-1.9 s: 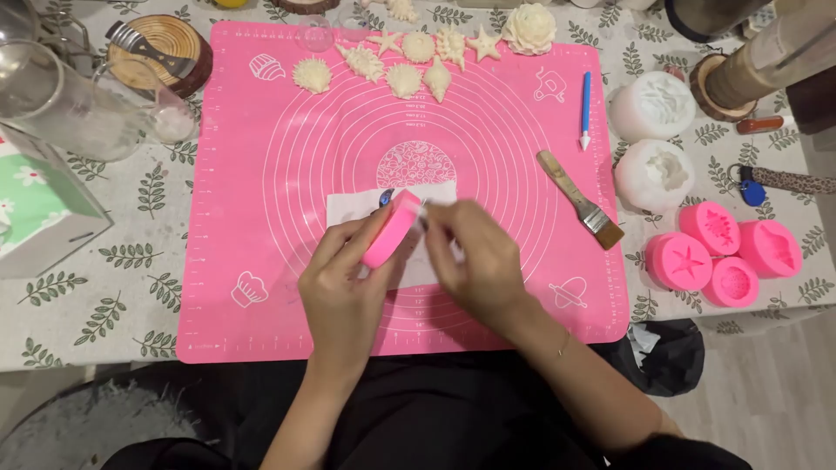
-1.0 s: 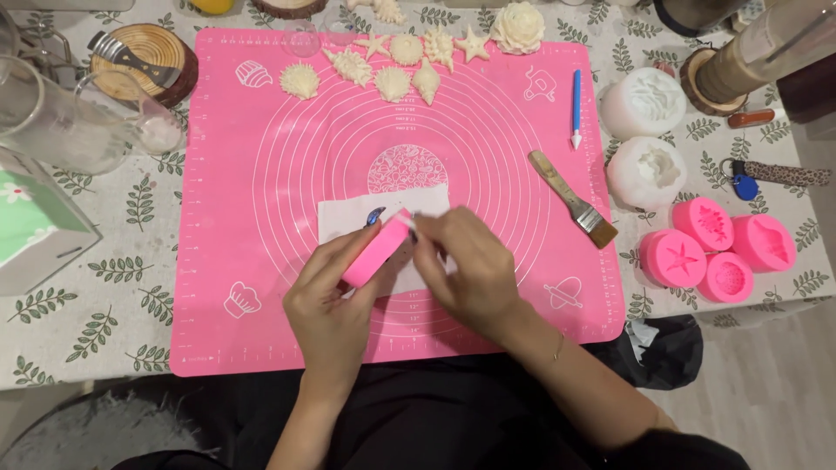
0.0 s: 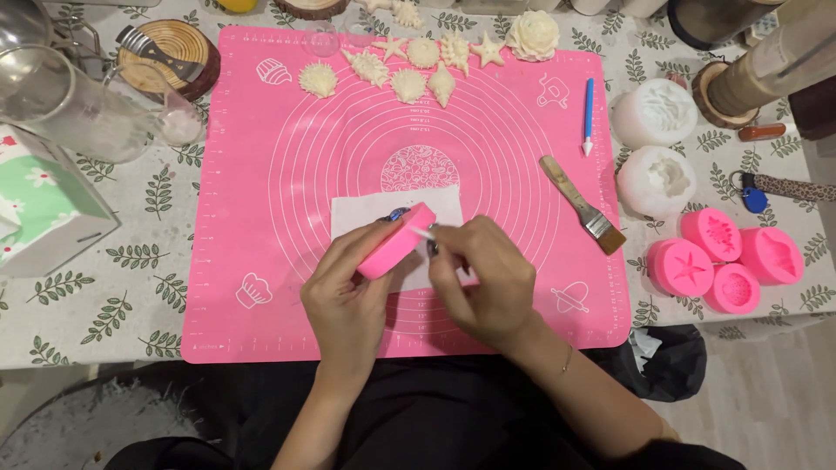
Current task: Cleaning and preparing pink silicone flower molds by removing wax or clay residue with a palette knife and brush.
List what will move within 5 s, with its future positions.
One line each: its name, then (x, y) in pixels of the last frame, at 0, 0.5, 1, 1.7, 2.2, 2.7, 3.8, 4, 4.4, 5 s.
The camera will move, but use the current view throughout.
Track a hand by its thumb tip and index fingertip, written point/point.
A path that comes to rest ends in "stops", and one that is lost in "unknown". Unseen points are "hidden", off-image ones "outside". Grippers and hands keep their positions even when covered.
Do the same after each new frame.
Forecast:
pink oval silicone mold: (396, 242) (395, 239) (393, 229) (394, 245) (391, 235) (392, 239) (378, 259) (377, 261) (378, 271) (370, 263)
white plastic palette knife: (428, 236) (441, 206) (415, 247) (423, 218) (408, 236) (429, 208) (415, 223) (409, 230) (403, 239) (399, 238)
left hand: (401, 253)/(392, 221) (397, 254)/(390, 219) (400, 257)/(410, 240) (407, 250)/(396, 215) (403, 245)/(385, 211) (392, 246)/(383, 217) (362, 222)/(394, 217) (365, 223)/(399, 229) (370, 226)/(401, 233) (362, 219)/(394, 219)
right hand: (442, 244)/(436, 233) (451, 212)/(451, 198) (406, 252)/(407, 231) (430, 228)/(429, 211) (417, 247)/(409, 230) (437, 217)/(436, 208) (429, 229)/(415, 214) (424, 232)/(414, 223) (419, 240)/(411, 235) (415, 244)/(407, 236)

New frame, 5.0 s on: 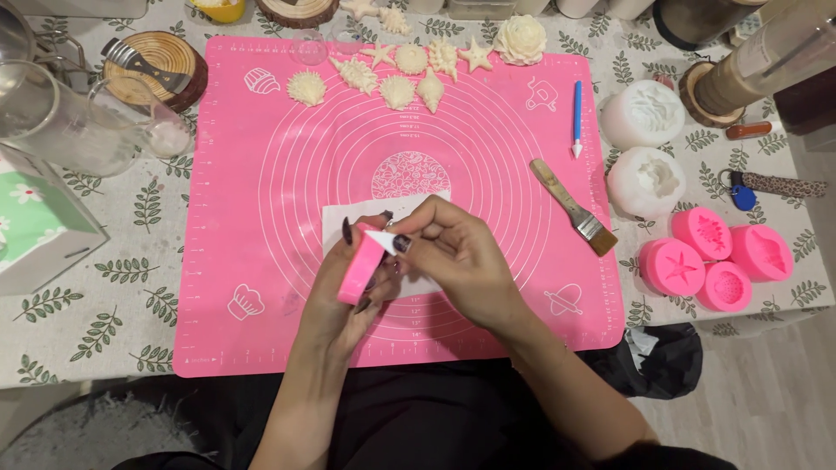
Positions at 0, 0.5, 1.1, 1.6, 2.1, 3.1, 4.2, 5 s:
pink oval silicone mold: (362, 268) (367, 258) (370, 276) (373, 270) (376, 275) (362, 268) (357, 253) (358, 249)
white plastic palette knife: (389, 243) (393, 248) (397, 242) (409, 243) (413, 245) (392, 242) (387, 249) (386, 257)
left hand: (353, 224)/(386, 224) (356, 217)/(391, 215) (358, 240)/(404, 190) (378, 231)/(404, 190) (389, 239)/(410, 201) (348, 225)/(381, 223) (346, 212)/(369, 210) (348, 209)/(371, 204)
right hand: (405, 248)/(398, 240) (410, 250)/(405, 243) (414, 244)/(403, 236) (424, 240)/(416, 237) (432, 241)/(416, 237) (406, 244)/(390, 224) (404, 255)/(391, 244) (405, 261)/(392, 250)

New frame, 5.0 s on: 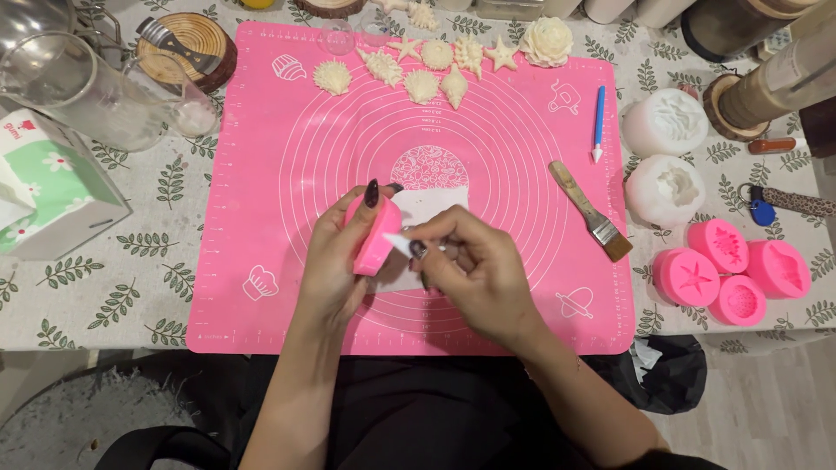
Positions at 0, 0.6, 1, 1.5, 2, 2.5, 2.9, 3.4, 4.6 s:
pink oval silicone mold: (376, 236) (378, 236) (377, 230) (380, 225) (382, 219) (380, 232) (395, 227) (394, 248) (395, 251)
white plastic palette knife: (405, 245) (420, 212) (404, 221) (402, 231) (408, 223) (406, 232) (417, 215) (422, 231) (417, 224)
left hand: (369, 196)/(391, 192) (374, 196)/(396, 193) (372, 188)/(394, 188) (370, 189)/(389, 199) (368, 182)/(390, 191) (379, 195)/(397, 208) (378, 193)/(414, 189) (386, 192)/(399, 219) (396, 185)/(404, 226)
right hand: (423, 251)/(412, 239) (439, 221)/(431, 207) (420, 229)/(410, 216) (418, 236)/(408, 224) (425, 230)/(422, 220) (422, 235)/(415, 217) (427, 220)/(417, 213) (435, 235)/(426, 231) (428, 227)/(422, 233)

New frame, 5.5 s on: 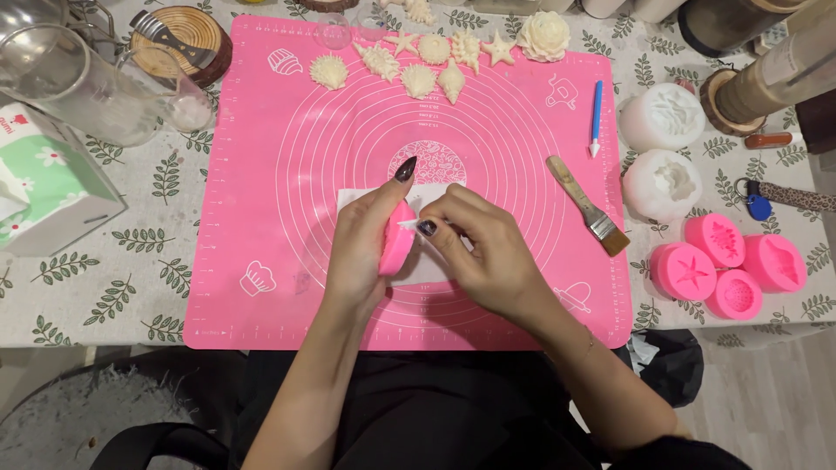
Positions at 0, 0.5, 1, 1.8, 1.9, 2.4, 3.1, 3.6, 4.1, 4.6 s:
pink oval silicone mold: (397, 238) (392, 233) (393, 231) (395, 221) (394, 220) (360, 201) (387, 214) (384, 195) (388, 214) (386, 220)
white plastic palette knife: (414, 225) (407, 231) (410, 239) (412, 247) (419, 236) (420, 232) (400, 227) (403, 224) (431, 188) (402, 211)
left hand: (398, 182)/(404, 208) (391, 178)/(397, 205) (389, 173)/(393, 208) (390, 163)/(400, 195) (388, 161)/(400, 196) (310, 149)/(371, 188) (376, 173)/(393, 181) (347, 155)/(380, 179) (377, 184)/(393, 197) (374, 173)/(403, 190)
right hand: (426, 225)/(424, 224) (416, 234)/(415, 229) (421, 242)/(420, 233) (415, 257)/(416, 238) (429, 249)/(429, 232) (437, 237)/(437, 226) (420, 237)/(407, 221) (422, 235)/(413, 214) (442, 197)/(427, 196) (422, 219)/(413, 208)

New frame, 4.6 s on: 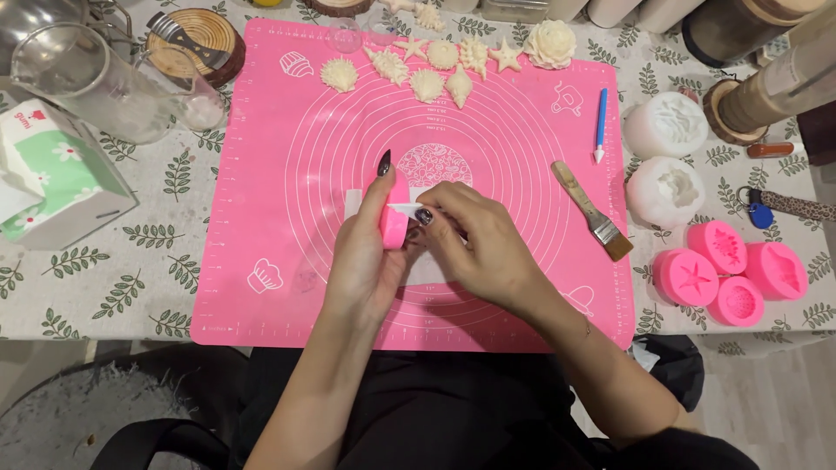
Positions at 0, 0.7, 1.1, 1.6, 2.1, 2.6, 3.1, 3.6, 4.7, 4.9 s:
pink oval silicone mold: (393, 219) (399, 217) (401, 213) (396, 202) (399, 191) (406, 195) (402, 194) (396, 202) stops
white plastic palette knife: (410, 210) (414, 219) (418, 214) (409, 232) (411, 224) (425, 206) (412, 236) (419, 215) (419, 207) (400, 244)
left hand: (383, 173)/(411, 190) (389, 175)/(413, 192) (390, 175)/(413, 191) (383, 167)/(402, 181) (386, 160)/(407, 178) (390, 161)/(419, 177) (380, 159)/(404, 164) (386, 160)/(410, 192) (373, 162)/(395, 182) (372, 164)/(389, 184)
right hand: (430, 218)/(422, 208) (433, 227)/(428, 222) (440, 225)/(433, 217) (426, 240)/(420, 231) (432, 233)/(428, 223) (447, 218)/(438, 208) (429, 248)/(424, 235) (434, 222)/(424, 221) (438, 225)/(433, 209) (416, 258)/(413, 248)

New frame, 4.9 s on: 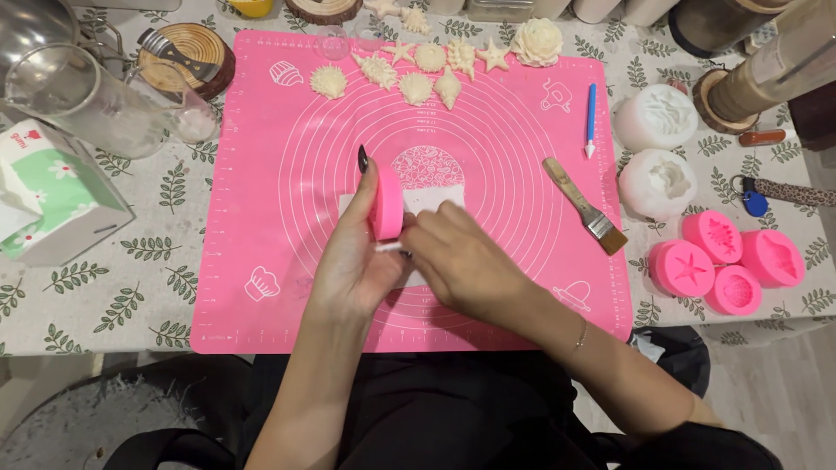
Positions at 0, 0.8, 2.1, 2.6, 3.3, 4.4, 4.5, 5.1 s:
pink oval silicone mold: (387, 202) (365, 214) (377, 219) (374, 201) (384, 209) (388, 217) (387, 217) (382, 219)
white plastic palette knife: (393, 245) (448, 194) (398, 247) (410, 212) (402, 179) (388, 207) (390, 208) (399, 194)
left hand: (364, 168)/(382, 187) (342, 170)/(387, 189) (350, 183)/(394, 165) (347, 167)/(391, 144) (364, 174)/(407, 142) (382, 176)/(421, 151) (379, 176)/(418, 152) (373, 176)/(410, 152)
right hand: (410, 258)/(406, 248) (464, 206)/(449, 197) (417, 257)/(404, 239) (435, 227)/(423, 213) (421, 197)/(410, 181) (414, 227)/(400, 208) (414, 224)/(402, 205) (417, 212)/(415, 198)

